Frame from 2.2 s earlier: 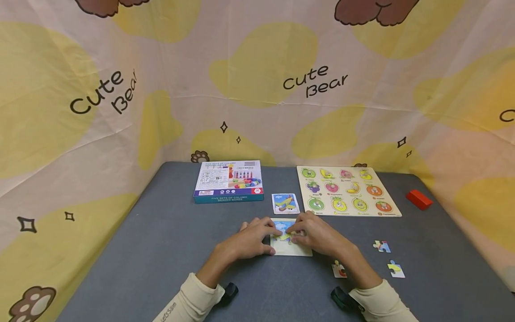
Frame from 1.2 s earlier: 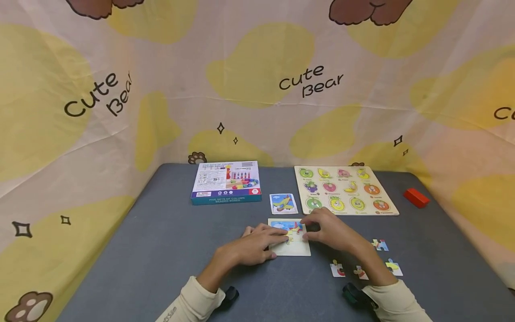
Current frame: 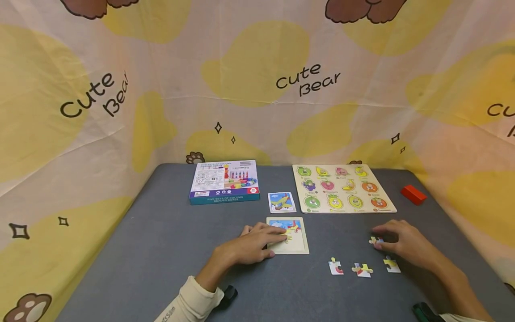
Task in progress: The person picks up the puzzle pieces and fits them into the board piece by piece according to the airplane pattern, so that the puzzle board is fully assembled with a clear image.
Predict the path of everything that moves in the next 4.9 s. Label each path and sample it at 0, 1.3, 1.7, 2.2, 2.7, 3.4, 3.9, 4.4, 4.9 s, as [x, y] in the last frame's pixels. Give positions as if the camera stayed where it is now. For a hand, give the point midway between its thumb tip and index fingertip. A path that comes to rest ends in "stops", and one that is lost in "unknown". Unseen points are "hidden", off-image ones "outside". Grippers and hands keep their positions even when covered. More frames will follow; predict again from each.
blue jigsaw edge piece: [377, 241] [376, 241] [358, 237] [324, 232] [304, 232] [296, 234] stops
right hand: [371, 240] [377, 245] [359, 241] [325, 236] [305, 235] [295, 237] [292, 237] stops

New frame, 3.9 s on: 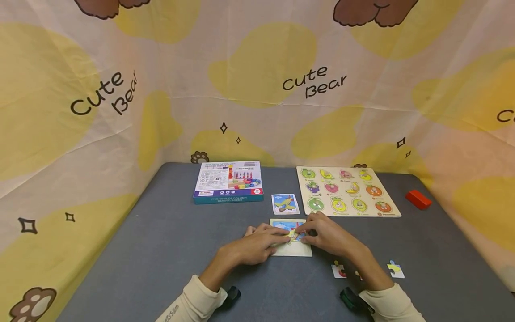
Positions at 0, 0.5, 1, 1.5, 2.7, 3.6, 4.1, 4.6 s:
white and red jigsaw corner piece: [339, 270] [339, 270] [339, 270] [339, 270] [339, 270] [326, 261] [310, 252] [294, 249]
right hand: [296, 238] [297, 237] [297, 235] [299, 238] [339, 276] [326, 266] [309, 256] [294, 252]

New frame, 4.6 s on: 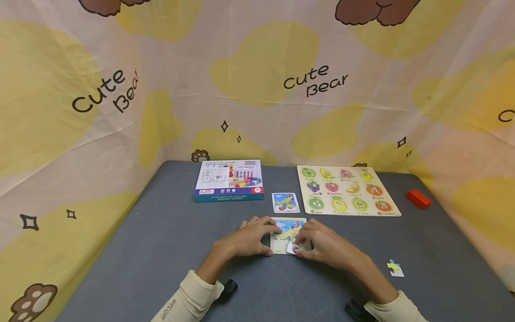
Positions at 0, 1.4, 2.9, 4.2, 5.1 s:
white and red jigsaw corner piece: [294, 248] [279, 244] stops
right hand: [294, 250] [278, 247] [277, 244] [318, 246] [359, 272]

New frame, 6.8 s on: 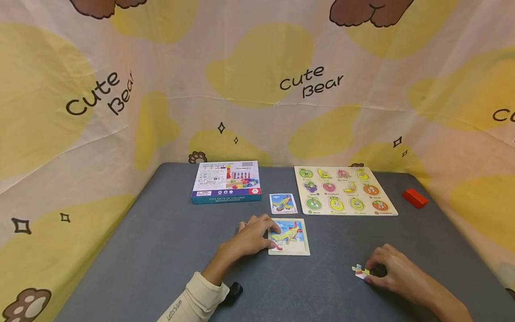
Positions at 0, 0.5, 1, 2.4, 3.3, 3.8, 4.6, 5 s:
red and yellow jigsaw edge piece: [361, 271] [349, 263] [330, 250] [289, 246] stops
right hand: [362, 278] [350, 268] [331, 254] [290, 250] [286, 247] stops

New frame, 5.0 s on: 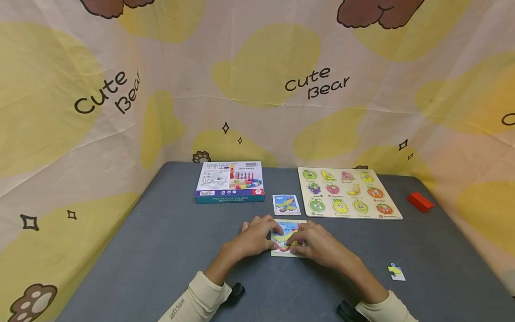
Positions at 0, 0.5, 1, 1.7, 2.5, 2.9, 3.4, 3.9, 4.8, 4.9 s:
yellow, white and blue jigsaw corner piece: [396, 273] [396, 273] [396, 273] [396, 273] [396, 273] [396, 272] [397, 272] [393, 270] [342, 249] [335, 248]
left hand: [278, 242] [282, 247] stops
right hand: [286, 249] [293, 246] [297, 244] [340, 252] [387, 270] [395, 275] [398, 279] [395, 277] [341, 254] [334, 253]

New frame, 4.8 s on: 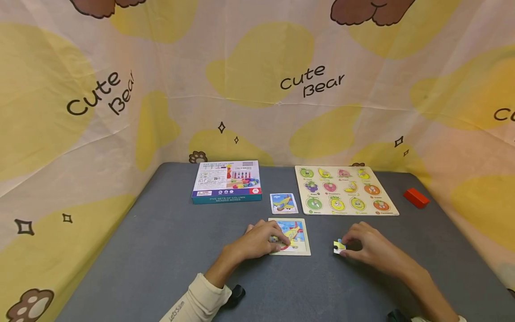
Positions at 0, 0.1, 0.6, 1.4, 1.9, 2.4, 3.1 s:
yellow, white and blue jigsaw corner piece: [340, 247] [333, 246] [310, 245] [298, 245] stops
right hand: [338, 251] [332, 250] [309, 249] [298, 248] [296, 248] [296, 247] [299, 240]

